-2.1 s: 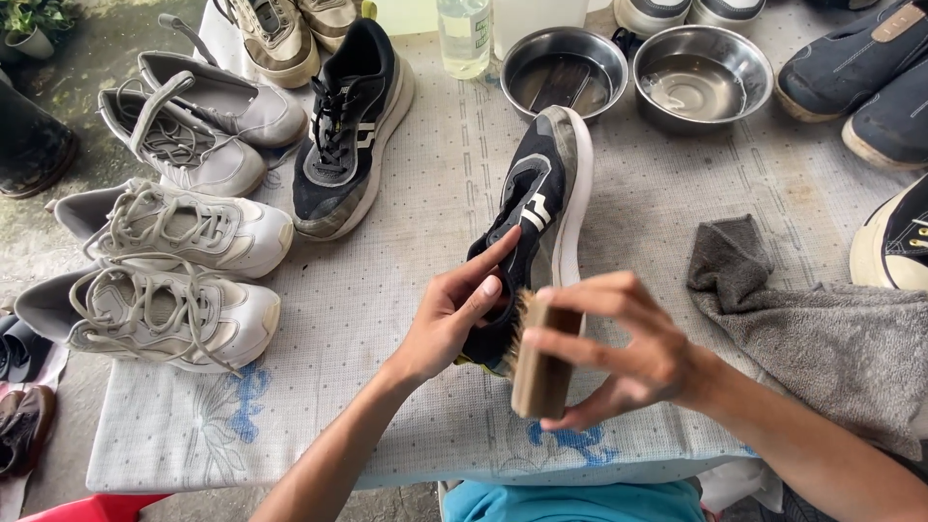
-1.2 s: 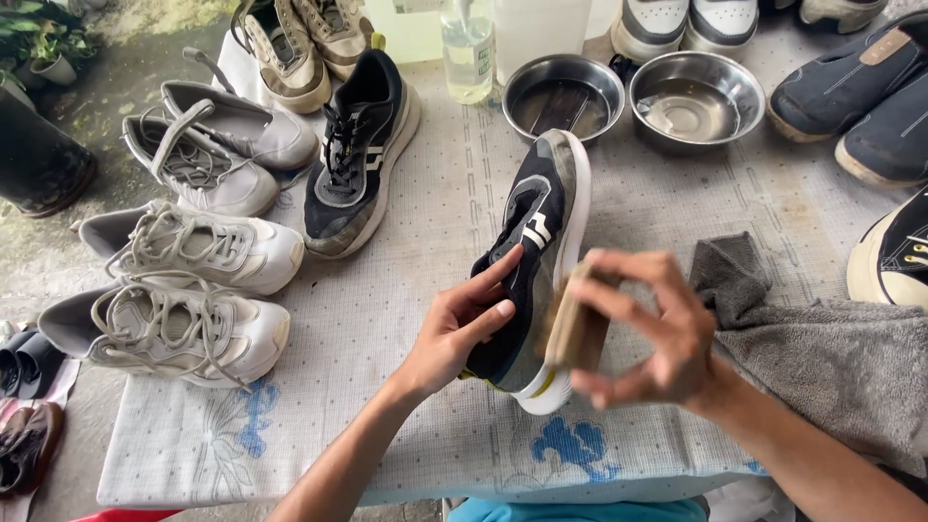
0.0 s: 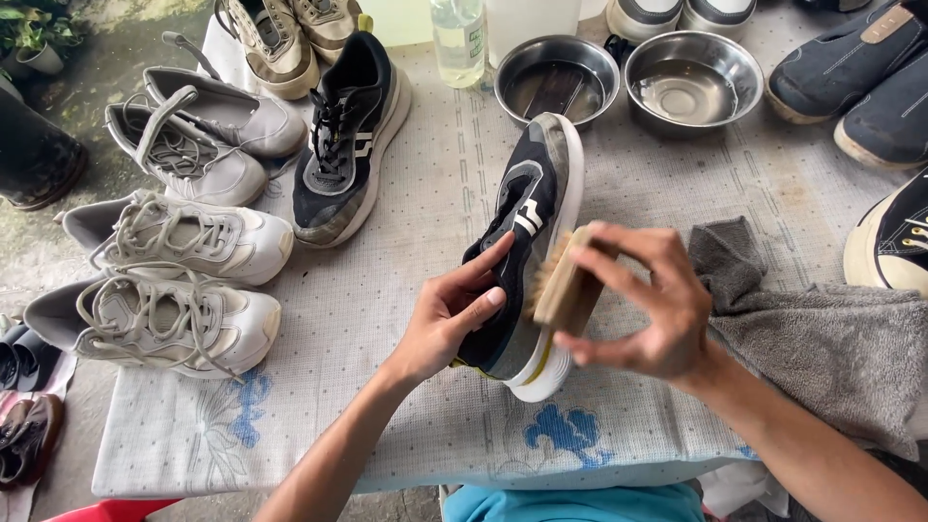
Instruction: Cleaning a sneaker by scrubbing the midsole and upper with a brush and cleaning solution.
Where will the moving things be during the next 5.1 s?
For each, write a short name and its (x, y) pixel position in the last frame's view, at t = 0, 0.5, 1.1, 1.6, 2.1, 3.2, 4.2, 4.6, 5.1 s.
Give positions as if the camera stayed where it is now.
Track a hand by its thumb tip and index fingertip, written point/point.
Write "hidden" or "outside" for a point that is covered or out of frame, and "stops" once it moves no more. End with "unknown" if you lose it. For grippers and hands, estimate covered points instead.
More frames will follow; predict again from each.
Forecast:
wooden scrub brush: (568, 280) (552, 330) (573, 277) (554, 340) (576, 274) (549, 330) (554, 348) (555, 332) (570, 270)
left hand: (500, 293)/(508, 234) (495, 290)/(508, 233) (494, 288)/(501, 237) (493, 288)/(500, 236) (494, 292)/(505, 234) (493, 308)/(498, 235) (510, 320)/(503, 233) (510, 322)/(502, 234) (512, 331)/(500, 238)
right hand: (560, 346)/(583, 263) (555, 388)/(564, 298) (561, 352)/(578, 268) (552, 390)/(557, 306) (562, 343)/(581, 258) (546, 384)/(545, 306) (554, 397)/(550, 328) (557, 386)/(555, 312) (561, 338)/(570, 265)

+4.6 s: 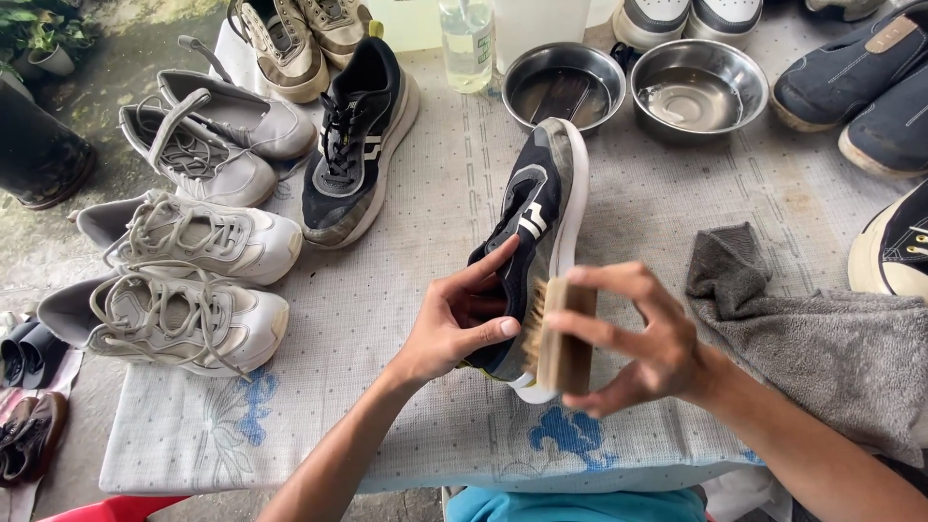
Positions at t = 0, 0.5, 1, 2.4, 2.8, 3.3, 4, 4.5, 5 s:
wooden scrub brush: (561, 336) (577, 275) (559, 331) (534, 376) (544, 359) (569, 335) (581, 318) (577, 305) (549, 356)
left hand: (517, 326)/(510, 239) (518, 335)/(507, 243) (522, 346)/(509, 244) (515, 320)/(515, 239) (511, 313)/(516, 240) (512, 329)/(522, 241) (513, 321)/(519, 241) stops
right hand: (563, 391)/(562, 316) (568, 343)/(577, 271) (559, 387)/(555, 309) (532, 435)/(539, 355) (532, 414)/(548, 341) (525, 405)/(567, 331) (541, 383)/(584, 317) (545, 370)/(580, 299) (541, 400)/(559, 332)

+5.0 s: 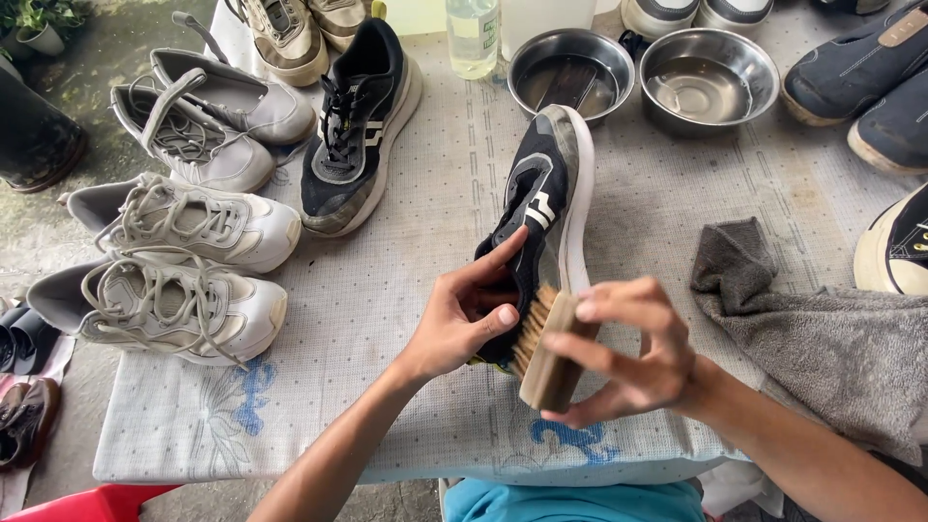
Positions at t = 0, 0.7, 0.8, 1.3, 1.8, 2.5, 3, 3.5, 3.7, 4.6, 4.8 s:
black sneaker with white sole: (539, 236) (537, 239) (537, 237) (537, 239) (535, 237) (536, 233) (533, 239) (533, 238) (535, 235) (507, 236) (500, 219)
wooden scrub brush: (554, 349) (563, 345) (567, 342) (596, 291) (564, 362) (573, 320) (570, 335) (588, 290) (562, 353) (613, 263) (787, 28)
left hand: (513, 314)/(523, 230) (512, 315)/(523, 231) (513, 316)/(522, 231) (517, 313)/(518, 232) (524, 316)/(521, 230) (527, 315)/(515, 226) (522, 315)/(509, 233) (526, 313)/(513, 227) (525, 311)/(517, 228) (495, 290)/(485, 214) (494, 280)/(478, 209)
right hand: (545, 393)/(565, 325) (557, 402)/(568, 322) (553, 392)/(571, 318) (574, 369)/(590, 286) (559, 414)/(566, 338) (568, 386)/(576, 314) (569, 391)/(577, 317) (574, 367)/(591, 294) (564, 407)/(570, 334) (631, 301)/(654, 217) (774, 87)/outside

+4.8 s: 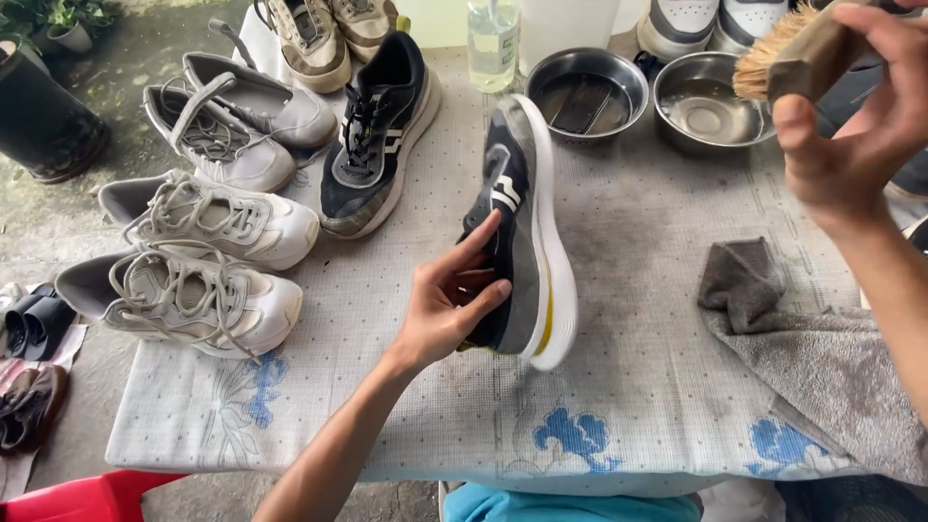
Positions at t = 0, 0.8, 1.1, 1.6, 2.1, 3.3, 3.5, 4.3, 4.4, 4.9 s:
black sneaker with white sole: (516, 226) (502, 213) (504, 213) (510, 212) (508, 210) (506, 213) (507, 214) (515, 221) stops
wooden scrub brush: (802, 55) (546, 314) (574, 249) (551, 319) (547, 324) (555, 307) (572, 242) (581, 216) (576, 241) (560, 244)
left hand: (508, 285)/(496, 215) (495, 271)/(479, 211) (496, 282)/(484, 217) (497, 275)/(497, 217) (497, 274)/(496, 217) (490, 270)/(493, 218) (490, 267)/(493, 216) (488, 264)/(497, 212) (489, 265)/(499, 210) (479, 308)/(489, 220)
right hand: (788, 110)/(838, 21) (552, 361)/(544, 298) (566, 316)/(574, 246) (546, 371)/(550, 310) (546, 369)/(545, 316) (562, 349)/(556, 294) (573, 306)/(581, 232) (577, 282)/(591, 211) (578, 300)/(588, 227) (562, 302)/(574, 233)

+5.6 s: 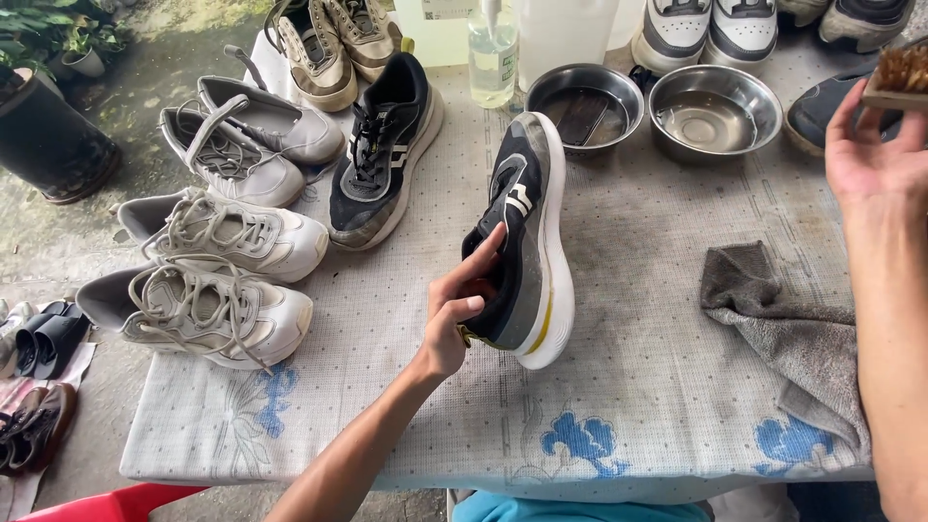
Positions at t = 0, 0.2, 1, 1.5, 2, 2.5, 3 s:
wooden scrub brush: (899, 78) (907, 90) (565, 270) (576, 237) (559, 298) (560, 290) (681, 172)
left hand: (473, 309)/(500, 230) (474, 304)/(500, 229) (476, 333)/(508, 229) (478, 333)/(507, 232) (477, 334)/(505, 236) (479, 336)/(505, 234) (457, 318)/(486, 226)
right hand: outside/(919, 80) outside/(927, 97) (561, 325)/(572, 254) (563, 303)/(579, 234) (553, 360)/(559, 292) (566, 343)/(573, 267) (730, 161)/(679, 160)

